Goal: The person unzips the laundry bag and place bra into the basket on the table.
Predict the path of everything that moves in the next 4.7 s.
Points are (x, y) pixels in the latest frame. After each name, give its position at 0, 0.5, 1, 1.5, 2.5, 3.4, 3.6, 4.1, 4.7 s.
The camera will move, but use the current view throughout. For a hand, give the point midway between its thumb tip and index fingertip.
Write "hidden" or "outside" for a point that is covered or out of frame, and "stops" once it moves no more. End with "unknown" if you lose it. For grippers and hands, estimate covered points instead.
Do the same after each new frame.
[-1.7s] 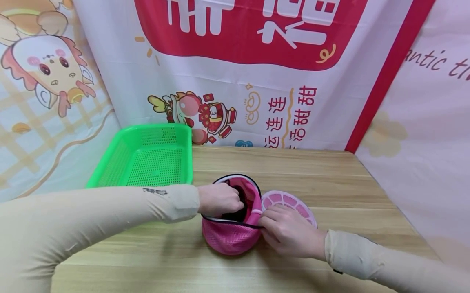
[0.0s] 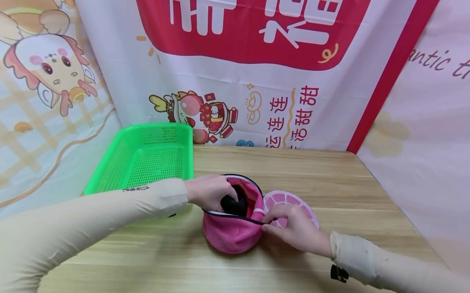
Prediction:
black bra: (236, 202) (237, 201) (238, 199) (237, 195) (236, 177) (234, 148) (230, 136) (214, 115) (196, 102)
left hand: (228, 211) (228, 210) (233, 206) (231, 199) (228, 174) (224, 142) (219, 132) (201, 108) (184, 96)

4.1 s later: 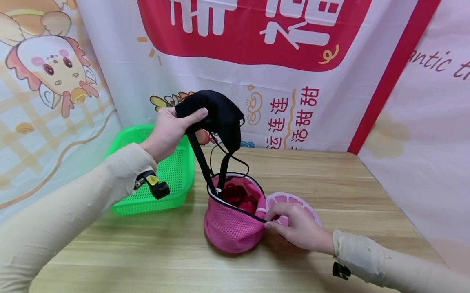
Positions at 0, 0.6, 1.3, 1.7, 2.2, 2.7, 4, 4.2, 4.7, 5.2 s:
black bra: (214, 116) (196, 103) (171, 93) (155, 97) (151, 118) (148, 139) (157, 162) (155, 163) stops
left hand: (202, 108) (185, 97) (158, 90) (143, 93) (140, 117) (135, 134) (138, 145) (141, 145) (145, 135) (158, 130)

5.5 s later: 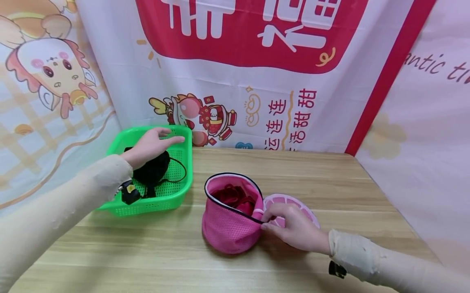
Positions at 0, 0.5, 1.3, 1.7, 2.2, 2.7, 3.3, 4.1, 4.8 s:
dark red satin bra: (234, 198) (234, 198) (234, 198) (234, 198) (234, 198) (234, 198) (244, 200) stops
left hand: (175, 134) (194, 142) (227, 168) (233, 187) (238, 199) (239, 204) (239, 205) (238, 204) (240, 208)

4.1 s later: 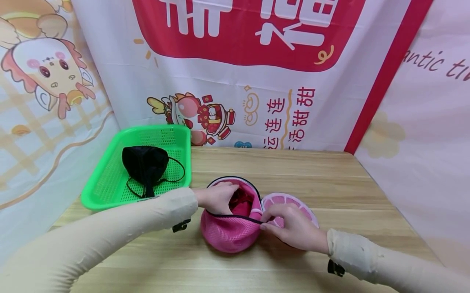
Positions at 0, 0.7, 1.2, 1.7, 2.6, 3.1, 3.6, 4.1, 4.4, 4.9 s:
dark red satin bra: (241, 202) (241, 203) (239, 201) (238, 201) (238, 202) (238, 201) (237, 198) (237, 192) (236, 187) (236, 169)
left hand: (237, 203) (239, 207) (238, 205) (237, 210) (236, 212) (232, 209) (233, 204) (230, 189) (230, 175) (223, 152)

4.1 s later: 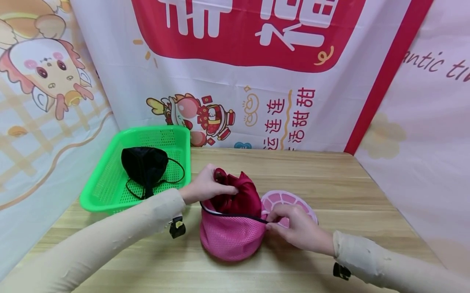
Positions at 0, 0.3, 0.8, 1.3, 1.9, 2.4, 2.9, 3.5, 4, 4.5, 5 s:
dark red satin bra: (238, 195) (237, 189) (237, 171) (231, 160) (210, 150) (191, 143) (170, 142) (148, 141) (150, 150) (156, 157) hidden
left hand: (231, 190) (231, 177) (223, 153) (216, 143) (195, 138) (175, 132) (154, 132) (128, 130) (133, 140) (143, 148) unknown

